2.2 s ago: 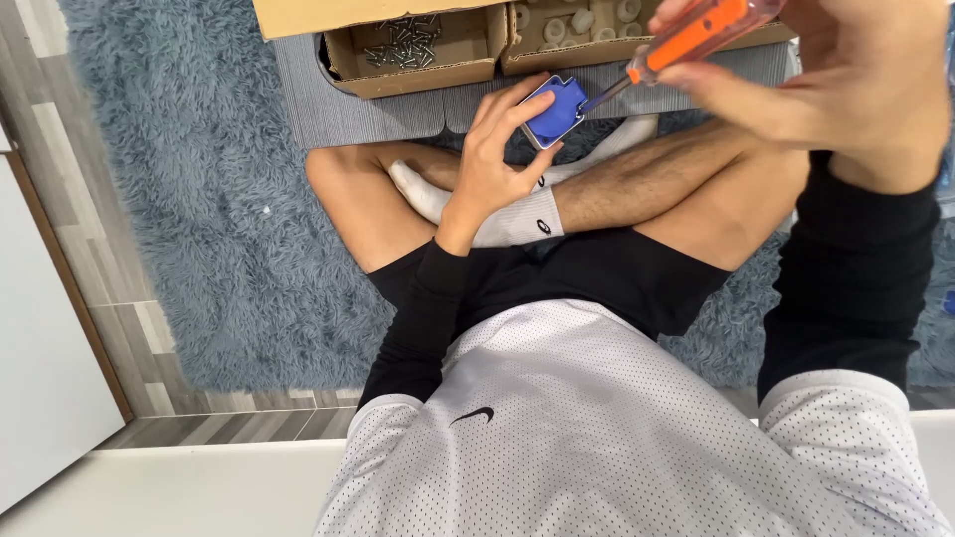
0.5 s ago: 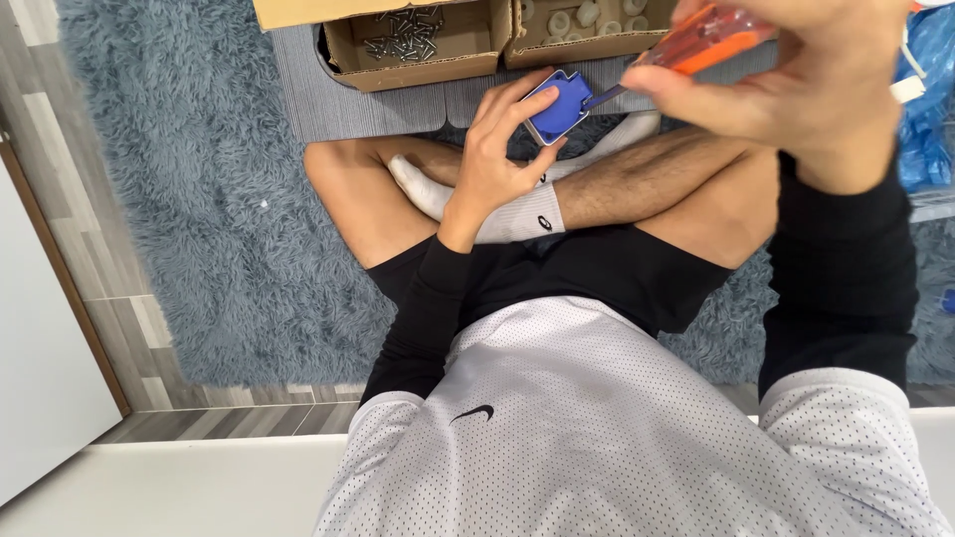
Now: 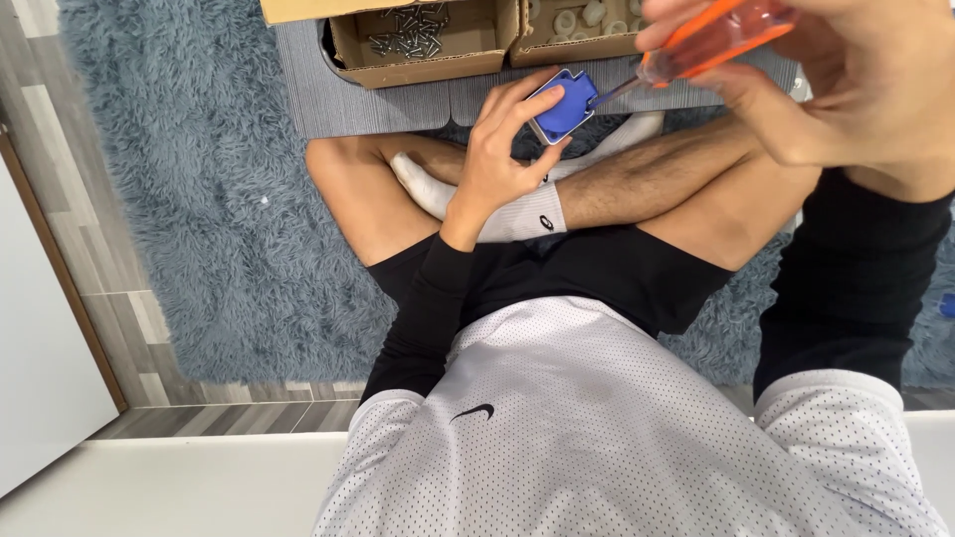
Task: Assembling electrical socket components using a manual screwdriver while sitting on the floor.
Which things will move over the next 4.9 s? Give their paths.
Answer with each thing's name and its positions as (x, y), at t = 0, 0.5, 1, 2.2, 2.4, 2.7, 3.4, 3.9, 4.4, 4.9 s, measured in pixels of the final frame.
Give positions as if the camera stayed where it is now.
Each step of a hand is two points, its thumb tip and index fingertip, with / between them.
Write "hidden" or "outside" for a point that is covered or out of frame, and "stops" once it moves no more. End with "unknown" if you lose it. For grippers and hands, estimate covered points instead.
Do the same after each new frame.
orange-handled screwdriver: (694, 52) (691, 67) (694, 64) (696, 57) (689, 48) (685, 63) (688, 81) (669, 61) (738, 86) (555, 19)
right hand: (707, 89)/(717, 14) (609, 116)/outside (637, 87)/outside (590, 74)/(707, 26) (690, 79)/(686, 26) (663, 87)/outside (691, 101)/(679, 31) (605, 57)/outside (804, 78)/(792, 32) (554, 35)/(608, 6)

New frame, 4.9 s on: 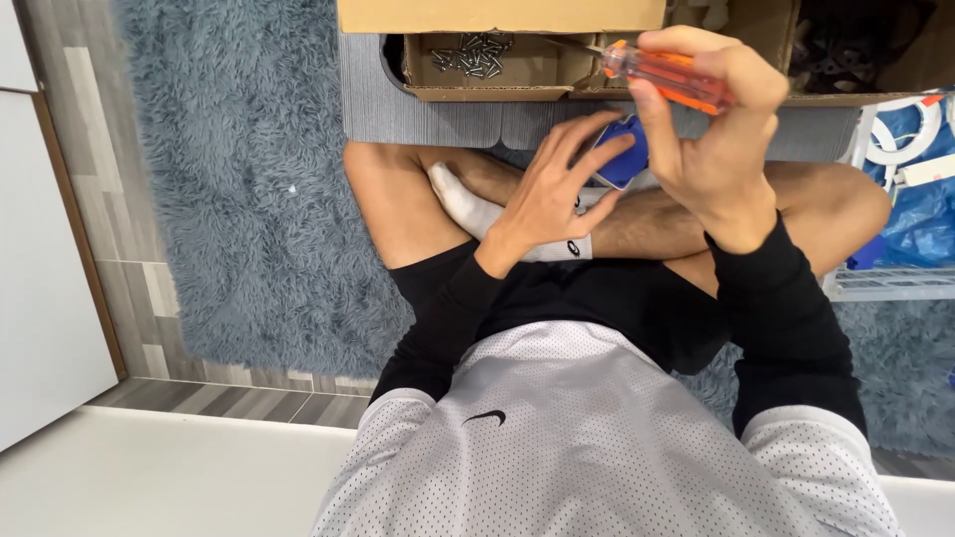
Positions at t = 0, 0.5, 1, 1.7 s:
orange-handled screwdriver: (645, 67) (640, 74) (768, 106) (834, 185)
blue electrical socket: (619, 152) (604, 146) (602, 128) (605, 133)
small metal screw: hidden hidden (556, 55) (580, 155)
left hand: (617, 190)/(628, 139) (596, 181)/(610, 125) (610, 159)/(597, 117) (593, 177)/(581, 137)
right hand: (637, 80)/(705, 64) (633, 83)/(703, 67) (802, 112)/(900, 110) (905, 193)/outside

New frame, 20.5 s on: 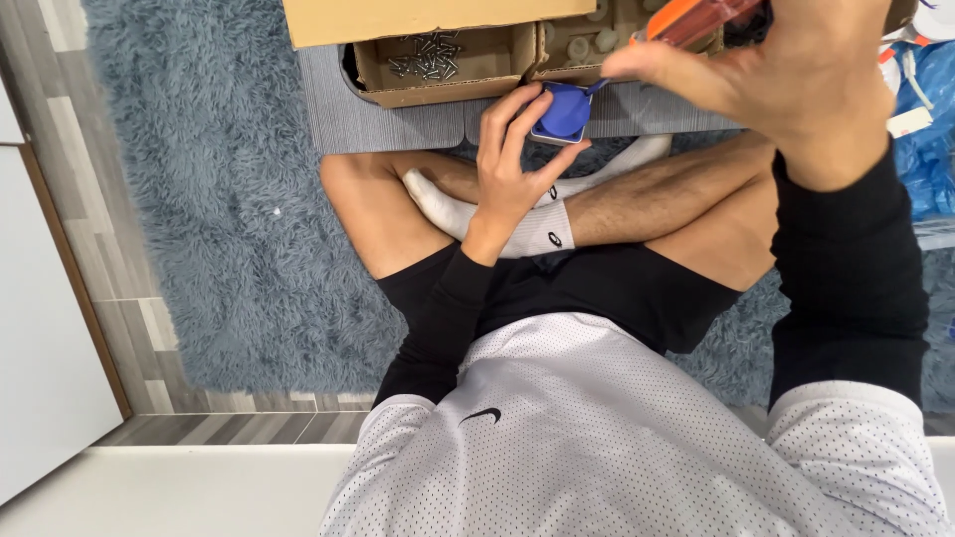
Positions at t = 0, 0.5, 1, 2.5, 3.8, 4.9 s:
orange-handled screwdriver: hidden (693, 48) (722, 86) (727, 177) (755, 155) (748, 126)
small metal screw: hidden hidden hidden (512, 176) (583, 181) hidden
left hand: (585, 138)/(546, 95) (583, 141)/(551, 98) (592, 149)/(559, 110) (524, 186)/(517, 163) (557, 169)/(540, 127) (571, 162)/(554, 121)

